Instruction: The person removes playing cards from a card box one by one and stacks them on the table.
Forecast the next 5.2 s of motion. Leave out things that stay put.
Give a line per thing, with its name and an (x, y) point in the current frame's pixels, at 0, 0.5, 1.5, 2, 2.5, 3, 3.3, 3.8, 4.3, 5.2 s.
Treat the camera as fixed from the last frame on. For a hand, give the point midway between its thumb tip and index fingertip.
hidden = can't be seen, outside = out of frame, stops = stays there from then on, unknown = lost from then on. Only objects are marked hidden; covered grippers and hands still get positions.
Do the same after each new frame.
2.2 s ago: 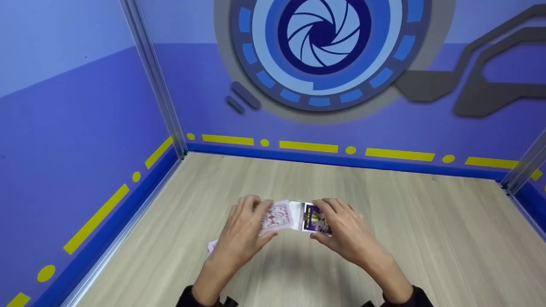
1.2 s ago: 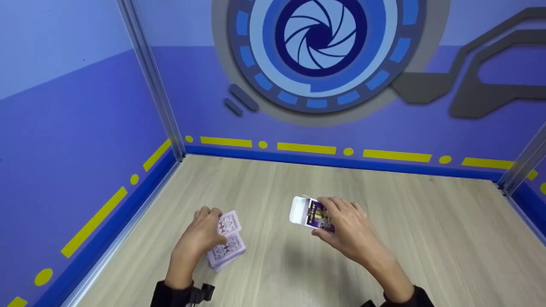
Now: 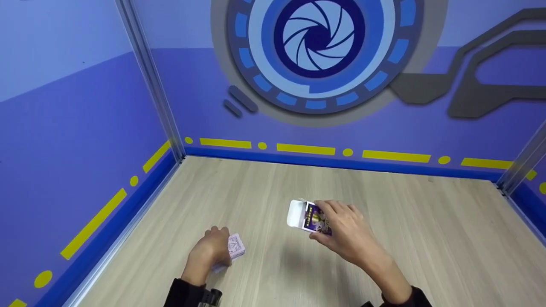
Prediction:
purple card box: (314, 217) (314, 218) (308, 222) (304, 226) (300, 229) (301, 229) (303, 227) (303, 228) (306, 226) (317, 215)
pink-backed playing card: (232, 246) (233, 246) (220, 250) stops
pink-backed playing card: hidden hidden hidden hidden hidden (284, 230) (283, 226) (278, 230) (277, 226) (227, 209)
left hand: (230, 255) (232, 253) (287, 226) (289, 228) (289, 228) (287, 227) (282, 220) (284, 232) (280, 228) (228, 215)
right hand: (315, 223) (315, 223) (309, 227) (303, 231) (300, 234) (301, 233) (303, 231) (302, 233) (306, 230) (318, 220)

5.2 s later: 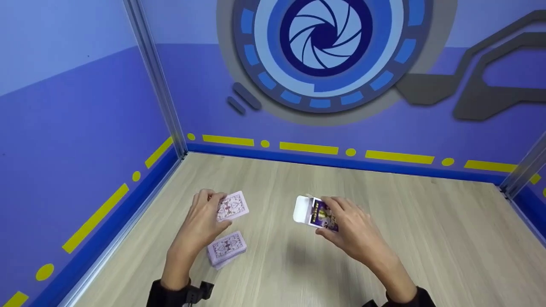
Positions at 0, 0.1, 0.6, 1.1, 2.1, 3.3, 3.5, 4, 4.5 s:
purple card box: (320, 214) (319, 214) (319, 216) (317, 218) (316, 218) (310, 222) (306, 226) stops
pink-backed playing card: (230, 206) (230, 212) (231, 229) (235, 239) (240, 240) (235, 244) stops
left hand: (231, 213) (231, 218) (231, 239) (231, 248) (242, 245) (292, 226) (290, 229) (288, 233) (285, 230)
right hand: (322, 219) (322, 219) (321, 220) (319, 222) (318, 223) (310, 227) (306, 229) stops

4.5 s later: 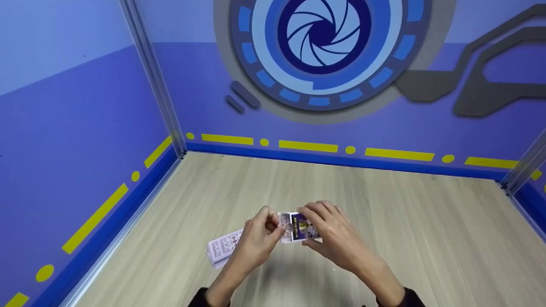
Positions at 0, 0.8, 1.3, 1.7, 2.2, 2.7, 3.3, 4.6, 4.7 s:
purple card box: (303, 227) (304, 227) (315, 216) (321, 209) (320, 210) (319, 212) (318, 213) stops
pink-backed playing card: (286, 227) (281, 230) (267, 218) (236, 212) (233, 232) (236, 239) (238, 241) (225, 245) (225, 245)
left hand: (285, 229) (286, 232) (271, 221) (240, 215) (231, 238) (233, 245) (232, 251) (255, 216) (268, 214)
right hand: (303, 230) (304, 230) (316, 221) (323, 215) (322, 216) (320, 217) (319, 218) stops

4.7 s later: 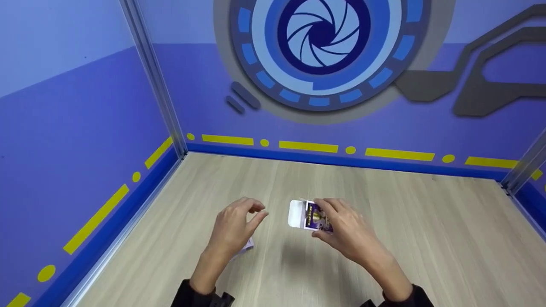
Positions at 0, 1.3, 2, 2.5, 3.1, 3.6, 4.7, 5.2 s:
purple card box: (315, 216) (300, 230) (305, 224) (306, 223) (309, 219) (316, 212) stops
pink-backed playing card: hidden hidden (281, 224) (279, 224) (272, 218) (236, 207) (235, 238) (238, 241)
left hand: (268, 215) (288, 231) (281, 220) (286, 231) (276, 220) (241, 210) (232, 245) (233, 248)
right hand: (316, 221) (299, 234) (304, 229) (305, 227) (309, 224) (318, 217) stops

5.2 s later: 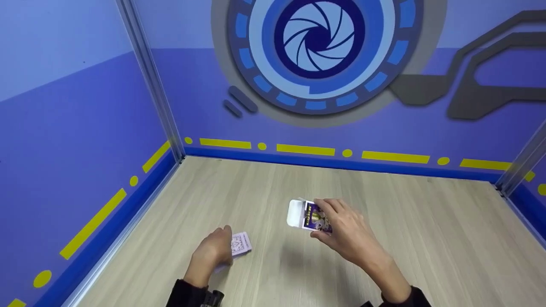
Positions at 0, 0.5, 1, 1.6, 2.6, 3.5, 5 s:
purple card box: (314, 216) (313, 217) (313, 217) (311, 219) (302, 227) (304, 226) (312, 217)
pink-backed playing card: hidden hidden hidden hidden hidden (284, 227) (246, 213)
left hand: (231, 252) (229, 253) (231, 253) (266, 221) (288, 228) (283, 225) (247, 217)
right hand: (315, 221) (315, 222) (315, 222) (313, 223) (302, 232) (303, 231) (314, 223)

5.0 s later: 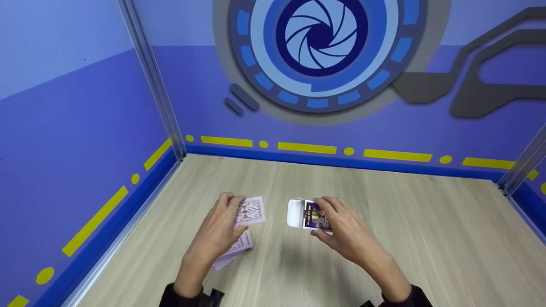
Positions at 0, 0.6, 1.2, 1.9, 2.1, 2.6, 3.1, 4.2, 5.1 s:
purple card box: (313, 216) (314, 214) (313, 215) (313, 215) (313, 215) (313, 216) (312, 215) (304, 224) (304, 224)
pink-backed playing card: (247, 211) (232, 231) (231, 241) stops
left hand: (249, 215) (231, 237) (226, 249) (228, 250) (228, 250) (231, 247) (253, 211) (288, 221) (286, 220)
right hand: (316, 221) (315, 220) (315, 221) (315, 220) (315, 220) (314, 221) (315, 220) (303, 228) (303, 228)

